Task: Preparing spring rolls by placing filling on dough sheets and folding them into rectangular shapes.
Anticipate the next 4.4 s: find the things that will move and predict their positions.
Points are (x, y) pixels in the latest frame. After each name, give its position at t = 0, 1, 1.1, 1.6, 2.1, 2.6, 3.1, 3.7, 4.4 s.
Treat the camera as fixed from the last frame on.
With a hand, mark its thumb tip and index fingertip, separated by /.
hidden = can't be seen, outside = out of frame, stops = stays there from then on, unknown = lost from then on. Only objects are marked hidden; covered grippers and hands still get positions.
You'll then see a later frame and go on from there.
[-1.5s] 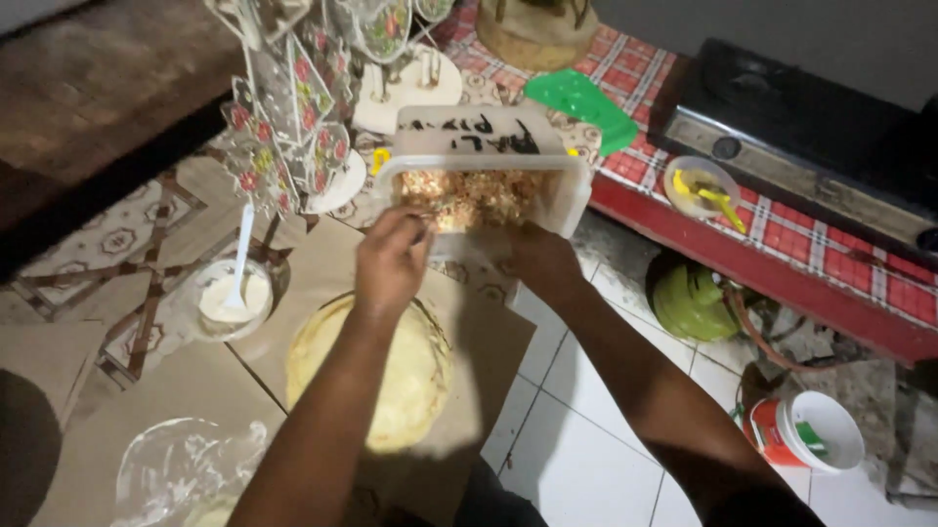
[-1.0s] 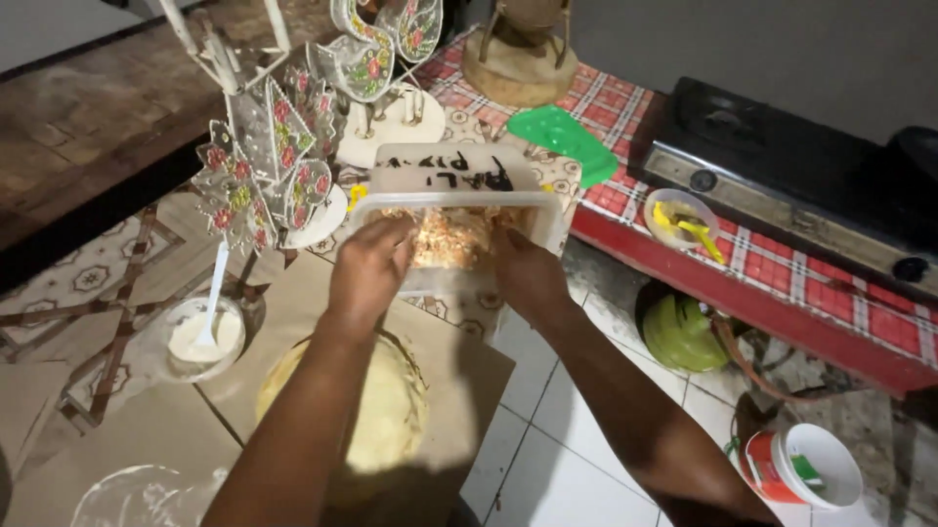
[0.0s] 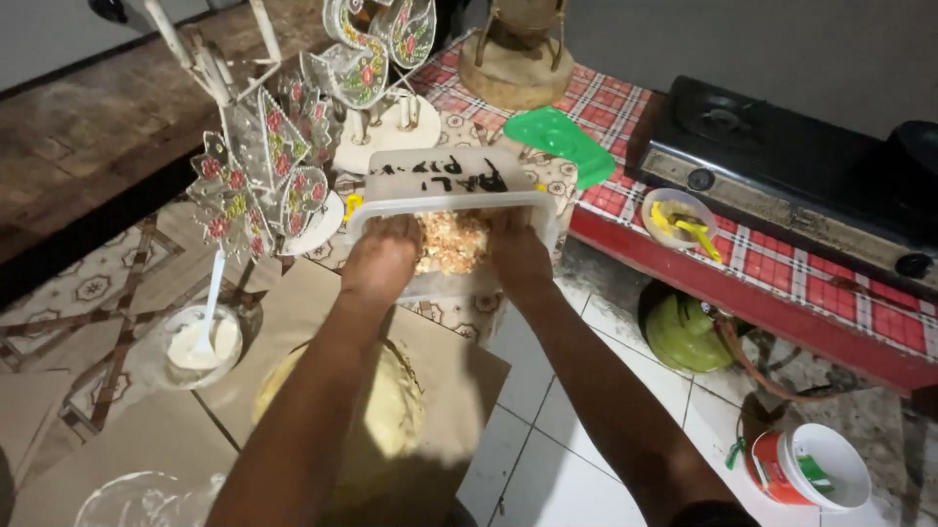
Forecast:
metal spoon: hidden hidden hidden (398, 275) (413, 285) (397, 284) (381, 284) (404, 274) hidden
metal spoon: hidden (441, 249) (440, 248) (444, 271) hidden hidden hidden hidden hidden
left hand: (413, 246)/(413, 230) (391, 257)/(399, 241) (380, 260)/(394, 234) (380, 323)/(394, 297) (407, 314)/(420, 301) (340, 300)/(354, 281) (373, 308)/(385, 296) (402, 303)/(406, 289) (387, 311)/(384, 296)
right hand: (495, 235)/(500, 220) (466, 275)/(450, 259) (468, 279)/(450, 255) (470, 304)/(453, 285) (457, 293)/(452, 277) (461, 275)/(453, 257) (485, 301)/(468, 264) (445, 318)/(453, 281) (459, 297)/(456, 292)

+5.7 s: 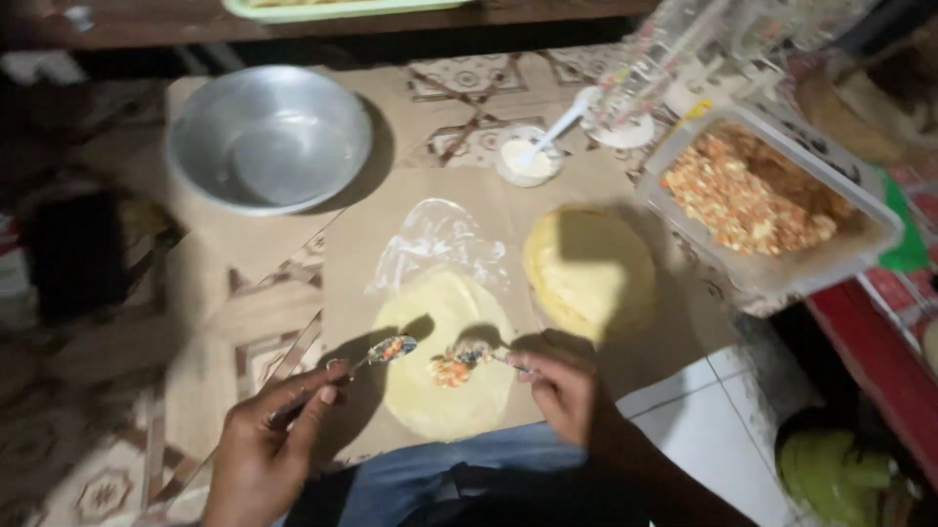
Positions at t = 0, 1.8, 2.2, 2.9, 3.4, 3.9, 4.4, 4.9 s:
metal spoon: (374, 356) hidden (419, 339) (448, 363) (443, 361) (422, 348) stops
metal spoon: (487, 354) hidden (513, 336) (496, 341) (497, 332) (491, 330) (480, 338) (489, 352)
right hand: (542, 378)/(512, 359) (711, 231)/(708, 229) (560, 340)/(531, 329) (537, 349)/(519, 337) (549, 342)/(528, 329) (545, 344)/(522, 333) (516, 342)/(502, 335) (541, 370)/(520, 356)

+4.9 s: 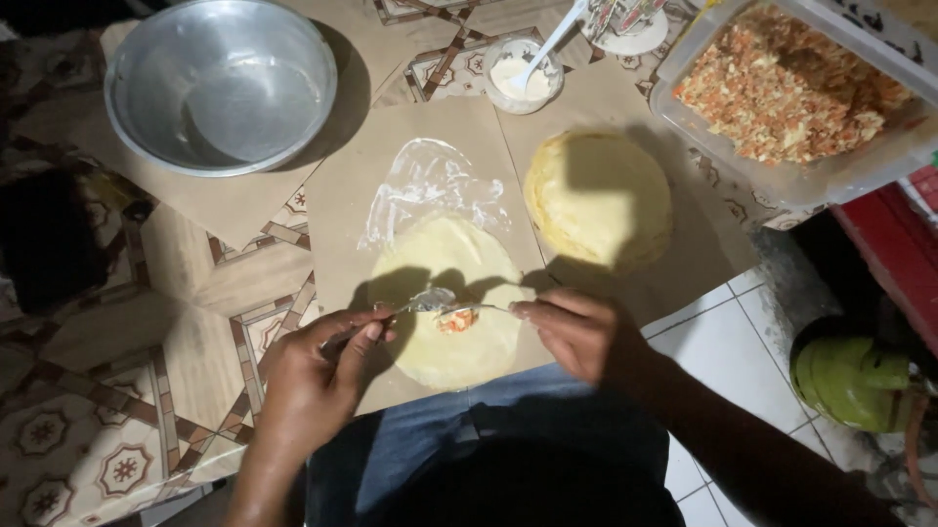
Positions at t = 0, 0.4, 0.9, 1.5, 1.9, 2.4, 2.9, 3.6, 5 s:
metal spoon: (406, 309) (400, 308) (402, 307) (389, 306) (399, 313) (387, 243) (724, 111) (711, 111) (657, 130)
metal spoon: (484, 306) (481, 300) (489, 297) (477, 308) (497, 310) (631, 222) (756, 140) (734, 151) (683, 160)
thin yellow dough sheet: (447, 302) (447, 302) (447, 302) (447, 302) (447, 302) (447, 302) (447, 302) (447, 302) (420, 322)
left hand: (374, 330)/(388, 314) (373, 338)/(388, 320) (374, 334)/(390, 319) (357, 335)/(373, 314) (366, 345)/(383, 325) (353, 289)/(365, 260) (690, 134)/(713, 124) (667, 124)/(693, 133) (464, 277)/(467, 284)
right hand: (540, 319)/(517, 307) (538, 319)/(513, 307) (542, 321)/(521, 304) (525, 316)/(499, 310) (548, 333)/(523, 316) (714, 225)/(692, 219) (780, 160)/(780, 178) (740, 187)/(749, 141) (481, 356)/(476, 332)

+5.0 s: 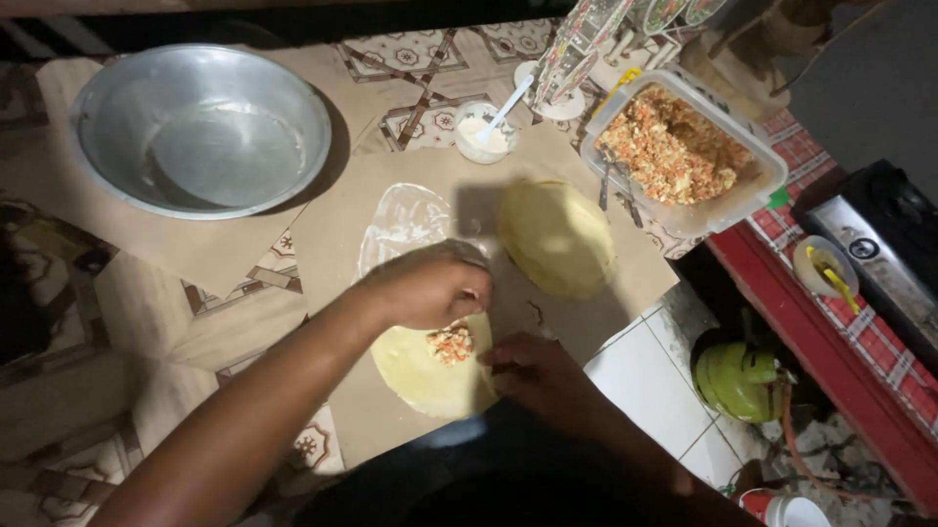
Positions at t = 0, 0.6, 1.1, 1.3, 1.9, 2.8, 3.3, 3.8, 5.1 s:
thin yellow dough sheet: (432, 356) (430, 337) (419, 325) (421, 320) (449, 336) stops
left hand: (480, 308)/(482, 314) (403, 327)/(419, 319) (358, 362)/(379, 350) (375, 364)/(394, 343) (444, 301)/(452, 308) (369, 204)/(398, 164) (368, 257)/(371, 237) (392, 291)/(410, 281) (358, 274)/(376, 255)
right hand: (495, 382)/(487, 359) (454, 435)/(444, 423) (425, 415)/(411, 404) (440, 405)/(439, 403) (480, 382)/(466, 374) (540, 283)/(525, 269) (449, 298)/(456, 296) (453, 301)/(461, 293) (512, 269)/(464, 247)

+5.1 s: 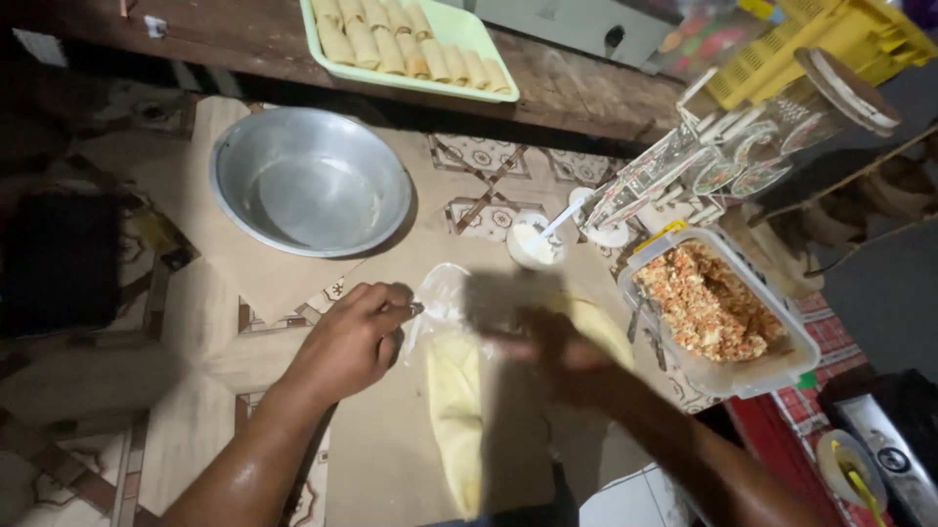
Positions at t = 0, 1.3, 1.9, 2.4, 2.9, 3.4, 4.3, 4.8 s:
left hand: (393, 329)/(414, 317) (373, 333)/(404, 313) (383, 330)/(405, 320) (379, 340)/(399, 323) (378, 340)/(389, 332) (371, 336)/(382, 333) stops
right hand: (534, 366)/(495, 332) (520, 329)/(423, 326) (484, 288)/(465, 264) (490, 269)/(470, 255) (474, 283)/(449, 266) (470, 306)/(427, 315) (485, 332)/(436, 338) (478, 305)/(453, 296)

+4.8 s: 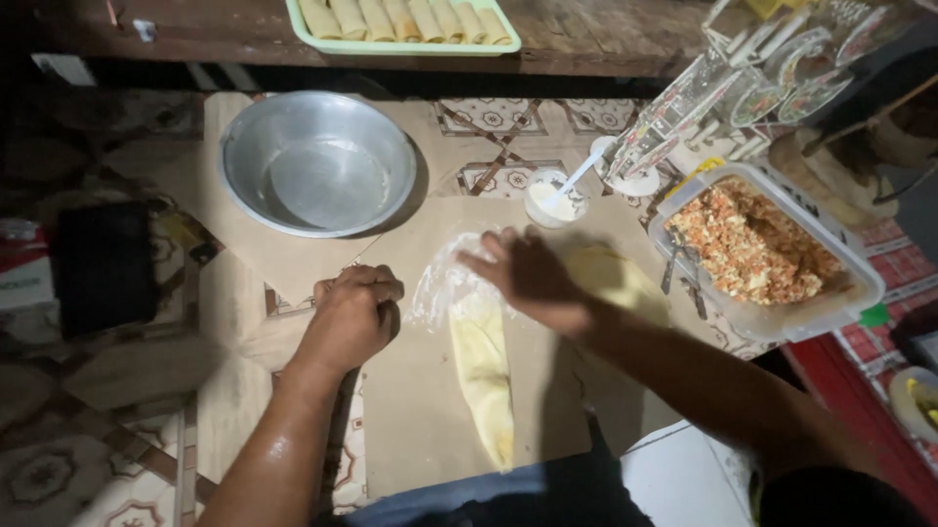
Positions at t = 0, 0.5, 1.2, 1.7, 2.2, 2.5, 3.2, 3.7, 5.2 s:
thin yellow dough sheet: (484, 375) (484, 375) (495, 371) (491, 362) (489, 362) (490, 358) (492, 354) (491, 353) (487, 342)
left hand: (389, 312)/(401, 306) (402, 316)/(410, 304) (517, 441)/(515, 431) (511, 423)/(513, 407) (505, 423)/(506, 414) (507, 426)/(506, 410) (513, 395)/(514, 387) (512, 399)/(507, 381) (493, 376)/(494, 350)
right hand: (494, 272)/(468, 265) (545, 337)/(533, 342) (532, 425)/(538, 430) (532, 417)/(531, 406) (525, 418)/(522, 411) (529, 414)/(521, 414) (528, 393)/(523, 385) (510, 396)/(512, 377) (513, 366)/(512, 344)

